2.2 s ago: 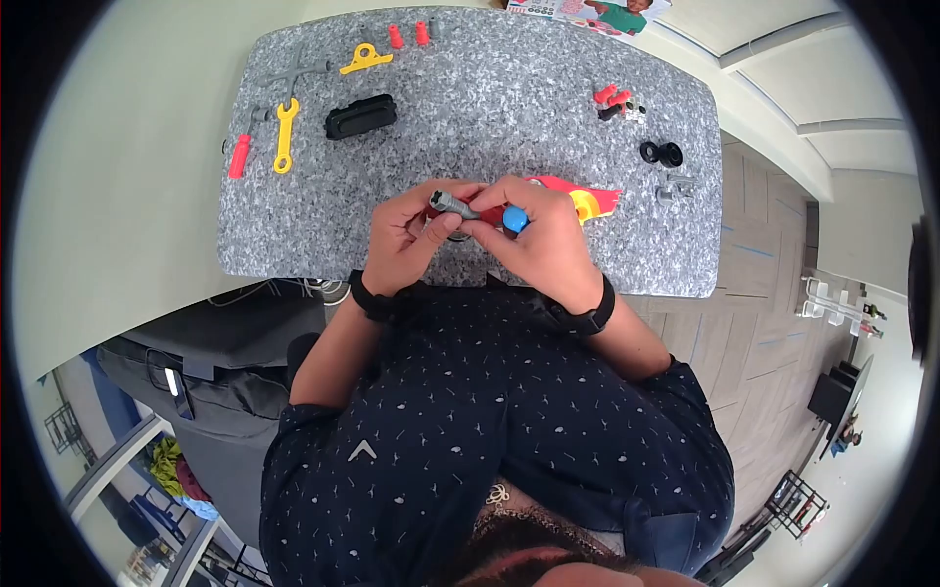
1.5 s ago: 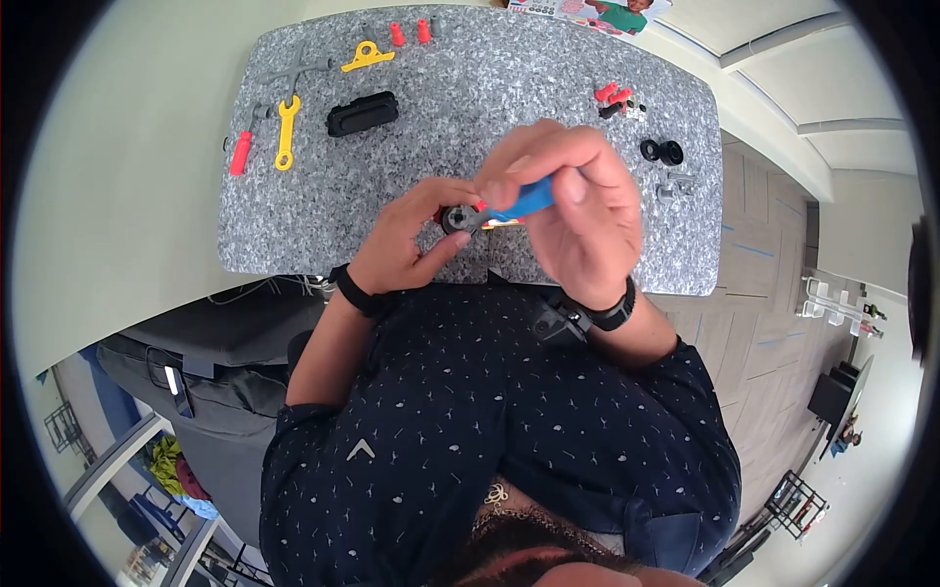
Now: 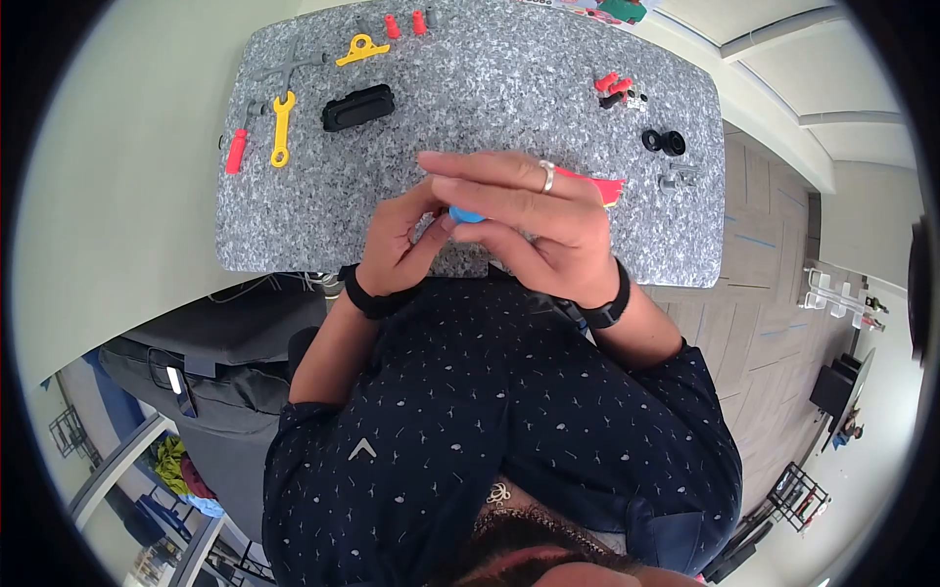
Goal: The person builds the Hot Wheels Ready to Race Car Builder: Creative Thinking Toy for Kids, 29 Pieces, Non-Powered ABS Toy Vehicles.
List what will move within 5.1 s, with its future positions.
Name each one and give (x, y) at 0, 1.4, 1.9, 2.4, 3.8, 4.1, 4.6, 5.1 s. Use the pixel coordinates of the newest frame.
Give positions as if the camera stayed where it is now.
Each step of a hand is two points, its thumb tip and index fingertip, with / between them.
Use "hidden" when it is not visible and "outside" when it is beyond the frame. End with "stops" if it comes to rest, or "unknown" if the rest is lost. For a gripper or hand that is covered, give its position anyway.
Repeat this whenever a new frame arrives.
red and yellow toy car: (587, 191) (565, 191) (522, 195) (486, 187) (497, 195) (498, 196) (491, 195) (482, 200)
blue toy screwdriver: (466, 214) (456, 217) (699, 169) (681, 145) (696, 201) (691, 153) (656, 144) (563, 206)
gray toy screw: hidden hidden (445, 213) (386, 187) (389, 209) stops
small black toy wheel: hidden hidden (447, 213) (385, 188) (391, 208) stops
black toy wheel: (673, 142) (673, 142) (671, 142) (671, 142) (525, 204) (526, 206) (526, 204) hidden
black toy wheel ring: (652, 139) (652, 139) (652, 139) (652, 139) (652, 139) (652, 139) (627, 146) (522, 203)
left hand: (458, 226)/(466, 181) (472, 241)/(469, 196) (466, 217)/(484, 168) (488, 229)/(489, 164) (533, 224)/(511, 159) (527, 220)/(514, 161) (532, 229)/(520, 161) (521, 231)/(518, 162)
right hand: (458, 245)/(440, 197) (466, 222)/(412, 189) (679, 155)/(690, 124) (672, 160)/(670, 127) (671, 188)/(692, 177) (664, 155)/(682, 140) (626, 149)/(630, 134) (525, 208)/(536, 183)

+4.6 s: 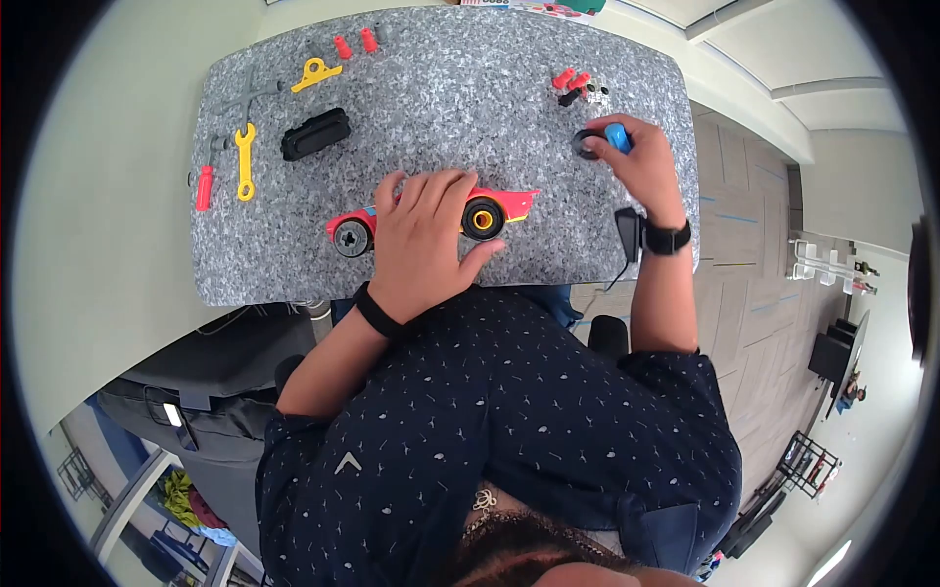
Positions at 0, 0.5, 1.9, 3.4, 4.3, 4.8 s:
blue toy screwdriver: (618, 138) (522, 216) (567, 133) (600, 155) (588, 149) (552, 208)
black toy wheel ring: (587, 144) (477, 219) (483, 219) hidden (484, 220) (483, 220)
black toy screw: (568, 97) (568, 97) (575, 94) (567, 123) (564, 134) (486, 219)
right hand: (587, 147)/(590, 131) (483, 222)/(492, 195) (551, 133)/(562, 94) (578, 150)/(584, 122) (554, 145)/(557, 119) (566, 193)/(516, 168)

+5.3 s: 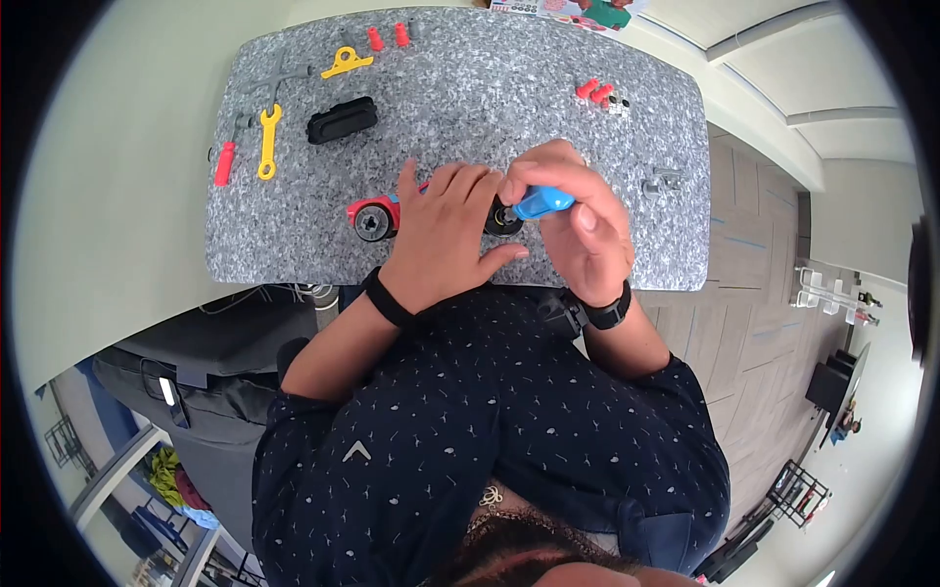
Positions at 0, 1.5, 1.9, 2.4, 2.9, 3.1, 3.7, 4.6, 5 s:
red and yellow toy car: (411, 203) (428, 204) (431, 203) (430, 202) (438, 204) (456, 209) (465, 199) (485, 183) (482, 183)
blue toy screwdriver: (540, 203) (528, 199) (537, 194) (530, 196) (621, 205) (577, 203) (577, 231) (679, 171) (646, 172)
gray toy screw: (370, 223) (370, 219) (371, 219) (371, 220) (372, 219) (372, 218) (388, 245) hidden hidden
small black toy wheel: (373, 222) (373, 219) (372, 219) (373, 220) (374, 219) (375, 218) (389, 242) hidden hidden
black toy wheel ring: (502, 217) (500, 212) (503, 213) (498, 212) (504, 211) (504, 210) (508, 239) (520, 226) (519, 225)
left hand: (520, 247)/(497, 180) (505, 216)/(522, 173) (502, 218)/(523, 175) (505, 219)/(520, 179) (509, 221)/(529, 181) (501, 213)/(517, 174) (380, 225)/(379, 183) (390, 206)/(378, 158) (451, 245)/(454, 185)
right hand: (580, 208)/(515, 173) (526, 218)/(525, 177) (526, 221)/(532, 181) (524, 220)/(527, 183) (602, 197)/(614, 158) (551, 208)/(544, 173) (541, 239)/(546, 208) (656, 159)/(668, 145) (605, 107)/(628, 106)

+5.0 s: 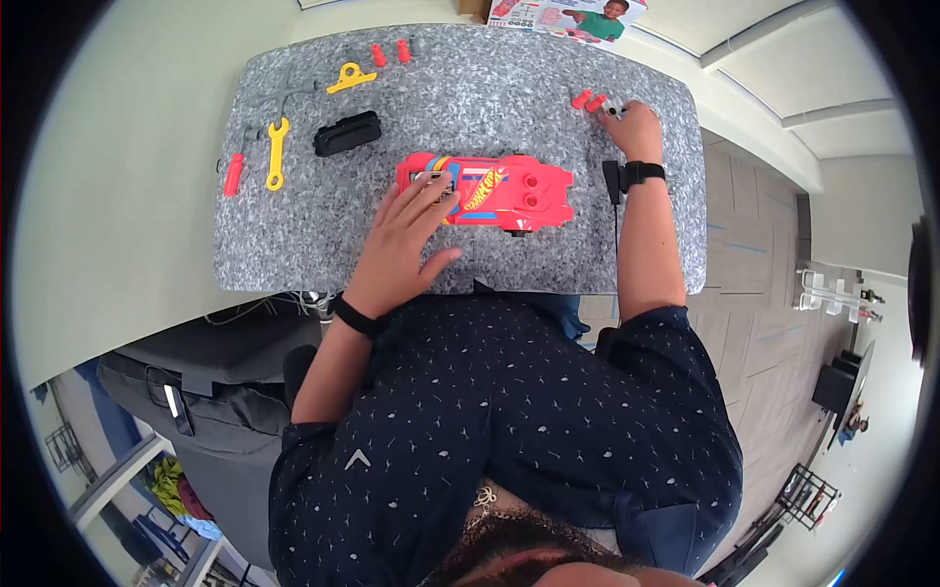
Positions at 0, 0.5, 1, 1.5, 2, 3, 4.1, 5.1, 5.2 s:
red and yellow toy car: (482, 192) (460, 190) (455, 189) (447, 192) (457, 192) stops
blue toy screwdriver: (640, 177) (587, 182) (528, 192) (614, 107) (570, 157) (520, 144) (504, 148) stops
black toy wheel ring: (519, 232) (493, 233) (490, 233) (481, 232) stops
chrome toy engine piece: (614, 112) (557, 172) (501, 188) (494, 189) stops
red toy screw: (595, 103) (595, 103) (595, 103) (596, 103) (514, 140) (494, 166) hidden hidden hidden
left hand: (453, 252)/(455, 194) (420, 235)/(419, 196) (420, 235)/(417, 196) (408, 234)/(405, 195) (479, 177)/(478, 129) (500, 183)/(495, 161) (487, 175)/(498, 136) (496, 195)/(502, 150) (497, 199)/(501, 150)
right hand: (599, 117)/(622, 115) (560, 198)/(558, 164) (508, 209)/(498, 170) (599, 106)/(604, 89) (532, 148)/(527, 134) (535, 111)/(498, 117) (492, 163)/(493, 128) (501, 158)/(499, 124) (500, 157)/(499, 126)

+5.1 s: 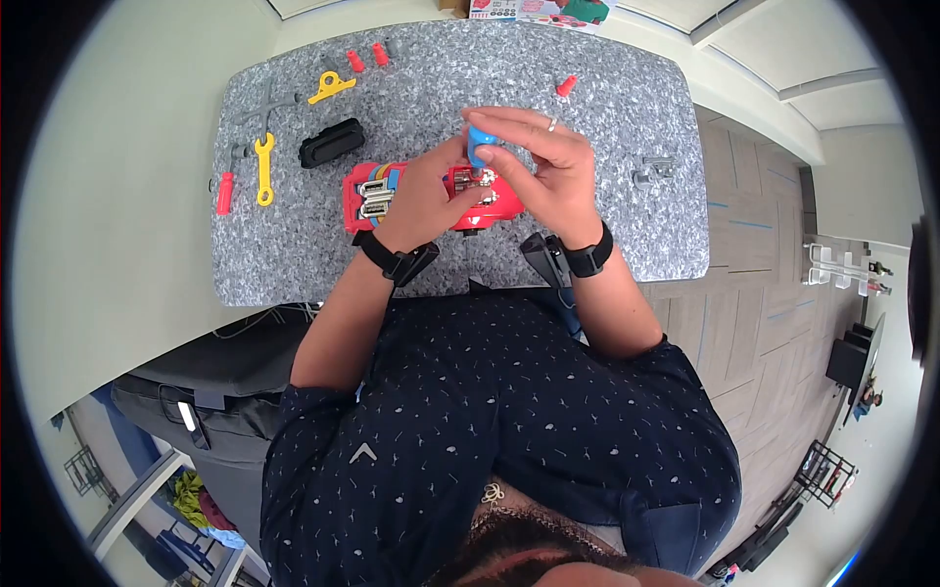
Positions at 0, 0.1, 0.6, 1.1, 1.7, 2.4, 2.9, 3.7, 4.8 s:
blue toy screwdriver: (480, 147) (480, 146) (601, 75) hidden hidden (511, 178) (516, 176) (492, 173) (471, 169)
red toy screw: (566, 85) (566, 85) (566, 85) (551, 93) (526, 132) (478, 185) (471, 198) hidden hidden
left hand: (482, 193)/(483, 147) (483, 198)/(483, 147) (485, 204)/(493, 139) (434, 156)/(431, 118) (445, 169)/(445, 133) (459, 179)/(462, 141) (456, 183)/(457, 142) (482, 197)/(477, 173) (475, 198)/(488, 168)
right hand: (477, 158)/(471, 123) (476, 156)/(471, 125) (577, 66)/(581, 51) (557, 77)/(566, 66) (528, 132)/(534, 119) (477, 193)/(476, 172) (478, 196)/(484, 173) (477, 186)/(462, 155) (479, 182)/(475, 153)

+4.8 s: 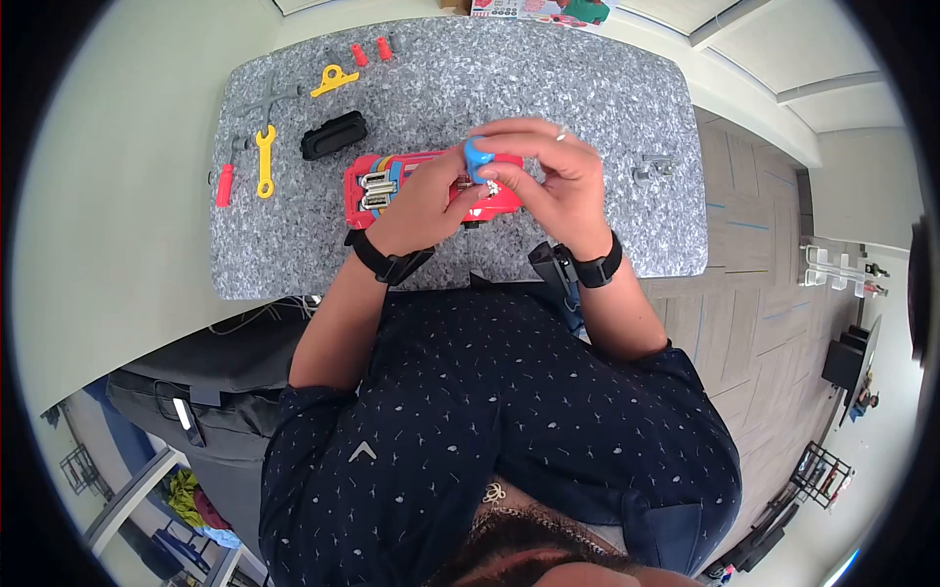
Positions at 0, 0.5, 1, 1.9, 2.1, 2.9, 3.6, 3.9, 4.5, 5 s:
red and yellow toy car: (436, 188) (436, 187) (436, 185) (444, 183) (439, 183) (415, 135) (406, 143) (398, 143) stops
blue toy screwdriver: (477, 158) (484, 161) (492, 151) (682, 163) (685, 174) (530, 193) (520, 209) (618, 193) (509, 233) (510, 204)
black toy wheel ring: (470, 225) (470, 224) (470, 225) (470, 225) (469, 226) (355, 121) (338, 144) (326, 141) (335, 136) (331, 148)
gray toy bumper piece: (656, 164) (656, 164) (656, 164) (656, 164) (671, 170) (491, 196) (469, 200) (477, 209) (489, 224) (471, 182)
left hand: (479, 190)/(492, 160) (477, 191)/(489, 164) (477, 189)/(494, 161) (425, 221)/(434, 140) (417, 229)/(428, 151) (401, 172)/(405, 136) (442, 192)/(423, 149) (424, 185)/(408, 144) (431, 182)/(412, 142) (433, 183)/(413, 147)
right hand: (485, 172)/(482, 142) (481, 181)/(490, 151) (479, 172)/(498, 145) (672, 160)/(671, 139) (674, 178)/(671, 154) (490, 202)/(493, 188) (472, 205)/(481, 189) (594, 179)/(604, 164) (497, 244)/(486, 211) (466, 204)/(478, 174)

